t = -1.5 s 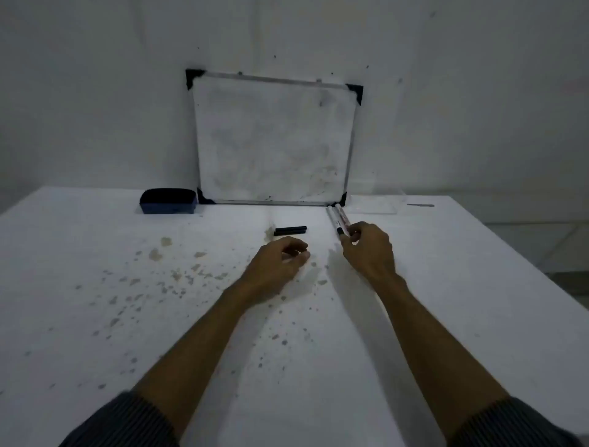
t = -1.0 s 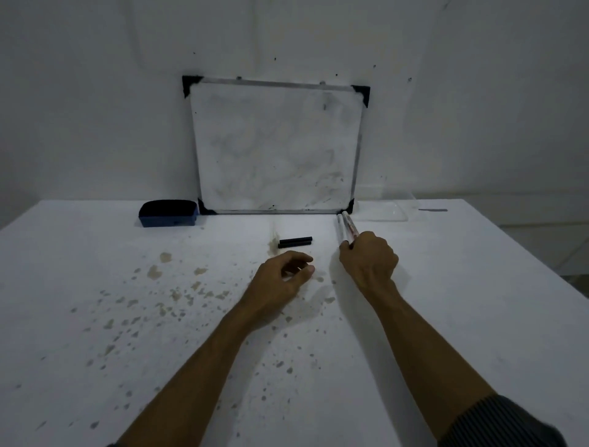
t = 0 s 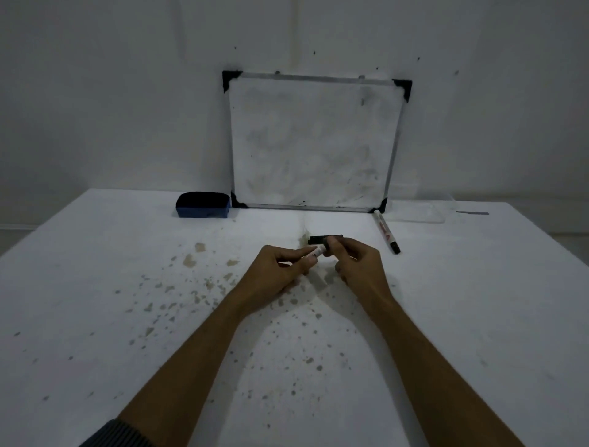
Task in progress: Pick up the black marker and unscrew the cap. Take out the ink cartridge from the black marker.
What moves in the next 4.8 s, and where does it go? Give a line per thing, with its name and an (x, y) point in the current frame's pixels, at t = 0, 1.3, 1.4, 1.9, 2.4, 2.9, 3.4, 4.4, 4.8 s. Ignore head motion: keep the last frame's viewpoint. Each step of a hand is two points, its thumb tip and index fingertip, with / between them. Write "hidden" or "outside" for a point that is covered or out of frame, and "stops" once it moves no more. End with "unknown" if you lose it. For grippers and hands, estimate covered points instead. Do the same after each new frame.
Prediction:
white marker with black label: (306, 257) (311, 265) (309, 267) (289, 252) (304, 263) (296, 238) (303, 243) (277, 261) (276, 267)
black marker end cap: hidden hidden hidden (327, 253) (322, 265) stops
black ink cartridge: hidden hidden hidden hidden hidden hidden (342, 253) (328, 249) (384, 238)
left hand: (314, 253)/(317, 243) (312, 261)/(315, 264) (312, 258)/(320, 265) (294, 244)/(306, 248) (313, 255)/(317, 257) (306, 231)/(313, 233) (311, 236)/(319, 243) (293, 257)/(266, 257) (355, 238)/(340, 237)
right hand: (332, 239)/(325, 241) (324, 248)/(323, 263) (324, 250)/(321, 263) (331, 254)/(330, 248) (326, 251)/(321, 245) (337, 238)/(324, 240) (339, 242)/(325, 250) (337, 251)/(335, 246) (396, 243)/(393, 241)

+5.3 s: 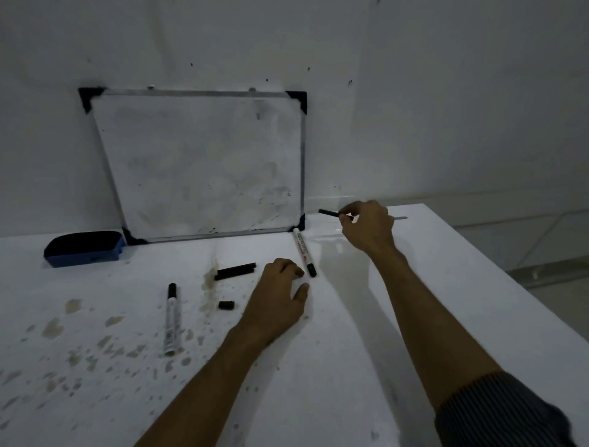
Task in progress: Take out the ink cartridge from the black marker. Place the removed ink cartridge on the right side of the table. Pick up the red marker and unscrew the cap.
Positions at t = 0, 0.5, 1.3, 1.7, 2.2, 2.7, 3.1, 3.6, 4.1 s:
white marker with black label: (171, 319) (171, 319) (172, 320) (186, 303) (183, 298) (181, 294) (181, 294) (184, 299) (178, 295)
black ink cartridge: (334, 214) (326, 231) stops
black ink cartridge: (235, 274) (235, 274) (235, 274) (235, 274) (237, 273) (235, 263) (234, 273) (221, 283) hidden
left hand: (305, 281)/(302, 274) (304, 281)/(301, 273) (171, 303)/(179, 285) (181, 296)/(196, 292) (186, 292)/(196, 292) (184, 288)/(191, 277) (186, 293)/(188, 278) (192, 302)/(192, 286) (185, 289)/(189, 283)
right hand: (343, 216)/(341, 214) (336, 210)/(333, 207) (145, 353)/(189, 322) (187, 309)/(200, 308) (243, 273)/(241, 264) (240, 270)/(240, 267) (245, 268)/(238, 271) (228, 276)/(232, 273) (218, 280)/(214, 271)

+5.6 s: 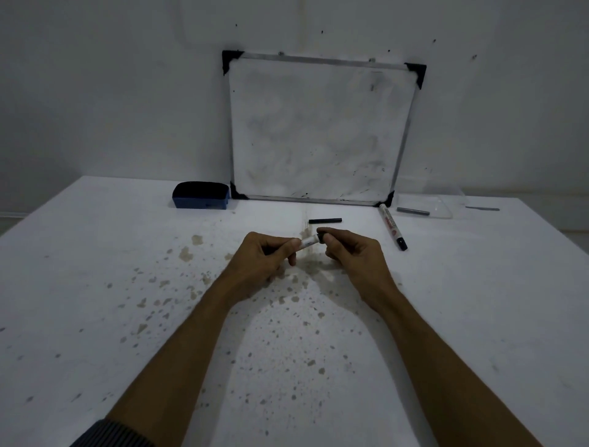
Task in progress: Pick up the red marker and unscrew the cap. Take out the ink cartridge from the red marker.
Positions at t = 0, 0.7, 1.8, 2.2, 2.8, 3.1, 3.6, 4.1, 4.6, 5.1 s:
white marker with black label: (296, 246) (299, 246) (287, 235) (253, 220) stops
white marker with red label: (393, 228) (393, 228) (393, 228) (393, 228) (393, 228) (393, 228) (394, 226) (336, 237) (317, 249) (316, 258)
black marker end cap: (321, 237) (320, 236) (282, 203) hidden hidden hidden hidden hidden hidden hidden
white marker end cap: hidden hidden hidden hidden hidden hidden hidden (328, 204) (337, 234) hidden
left hand: (297, 236)/(298, 259) (297, 234)/(300, 260) (251, 248)/(242, 229) (237, 247)/(220, 224) (283, 257)/(280, 240) (325, 253)/(321, 245) (325, 253)/(323, 248) (325, 213)/(343, 225) (318, 244)/(325, 241) (324, 254)/(327, 243)
right hand: (327, 237)/(321, 226) (325, 235)/(320, 223) (282, 221)/(289, 223) (249, 214)/(260, 221) (293, 235)/(295, 234) (375, 238)/(385, 228) (401, 236)/(404, 239) (343, 255)/(341, 254) (353, 221)/(339, 250) (345, 233)/(347, 266)

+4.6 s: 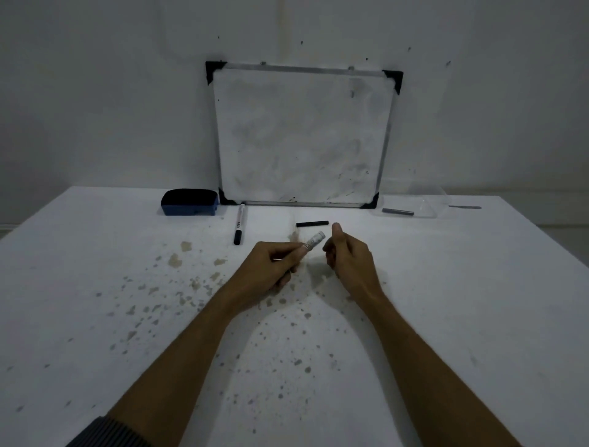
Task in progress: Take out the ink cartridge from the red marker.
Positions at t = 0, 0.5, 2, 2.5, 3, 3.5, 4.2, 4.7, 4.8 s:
white marker with red label: (302, 252) (301, 260) (296, 272) (296, 278) (289, 256) (278, 246) (289, 224) (280, 223) (279, 223)
white marker end cap: (320, 236) hidden hidden hidden hidden (324, 263) (310, 280) stops
left hand: (302, 247)/(310, 243) (308, 255)/(312, 245) (306, 265)/(315, 269) (304, 271)/(301, 291) (298, 249)/(307, 252) (283, 242)/(288, 235) (267, 215)/(284, 214) (279, 220)/(286, 225) (280, 221)/(285, 228)
right hand: (336, 223)/(324, 252) (329, 235)/(331, 266) (320, 241)/(329, 277) (316, 251)/(322, 279) (323, 250)/(331, 243) (328, 246)/(333, 241) (321, 216)/(316, 215) (321, 227)/(305, 232) (313, 233)/(302, 236)

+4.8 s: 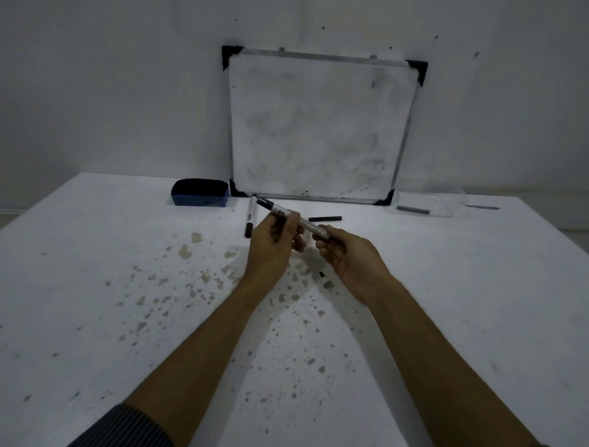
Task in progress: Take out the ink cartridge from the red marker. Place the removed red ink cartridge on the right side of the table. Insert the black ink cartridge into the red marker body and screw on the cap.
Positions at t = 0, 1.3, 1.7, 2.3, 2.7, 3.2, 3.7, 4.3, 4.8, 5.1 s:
white marker with red label: (294, 218) (297, 245) (291, 259) (291, 259) (291, 259) (300, 251) (297, 247) (283, 229) stops
black ink cartridge: (335, 241) (359, 259) (445, 215) (418, 199) (411, 204) stops
black ink cartridge: (325, 218) (325, 218) (325, 218) (325, 218) (325, 218) (325, 218) (325, 220) (323, 243) (322, 244) (330, 241)
left hand: (295, 215)/(300, 222) (307, 238)/(288, 238) (403, 237)/(392, 220) (404, 239)/(396, 228) (402, 221)/(403, 220) (313, 237)/(309, 235) (300, 243)/(295, 246) (277, 224)/(297, 227) (277, 226)/(298, 226) (278, 224)/(296, 222)
right hand: (329, 228)/(317, 231) (367, 261)/(366, 253) (456, 219)/(453, 215) (425, 191)/(424, 193) (430, 216)/(427, 216) (340, 258)/(336, 257) (329, 223)/(334, 213) (335, 245)/(329, 244) (337, 244)/(328, 247) (343, 242)/(332, 245)

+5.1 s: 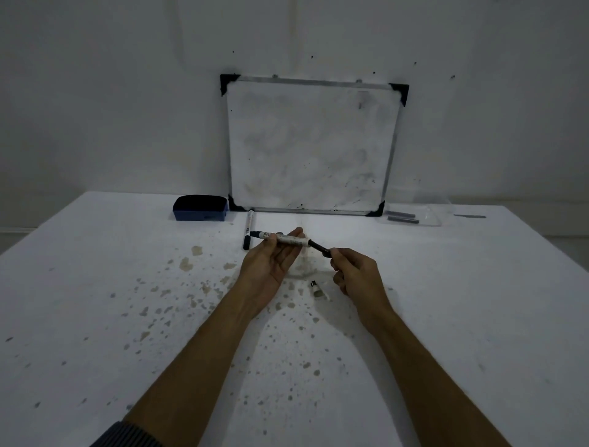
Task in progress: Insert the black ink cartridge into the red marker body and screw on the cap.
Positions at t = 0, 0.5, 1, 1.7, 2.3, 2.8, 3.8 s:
white marker with red label: (280, 238) (290, 236) (320, 261) (283, 273) (288, 283) (285, 282) (277, 237)
white marker end cap: (315, 288) (315, 288) (315, 288) (324, 263) (321, 258) (314, 257) (272, 210)
left hand: (274, 235)/(291, 234) (285, 235)/(296, 234) (303, 236)/(321, 244) (299, 251)/(306, 246) (310, 265)/(316, 254) (304, 261)/(311, 256) (226, 242)/(220, 234)
right hand: (335, 250)/(325, 254) (333, 247)/(334, 238) (352, 241)/(347, 234) (324, 258)/(323, 253) (328, 250)/(325, 246) (321, 254)/(317, 250) (276, 234)/(276, 241)

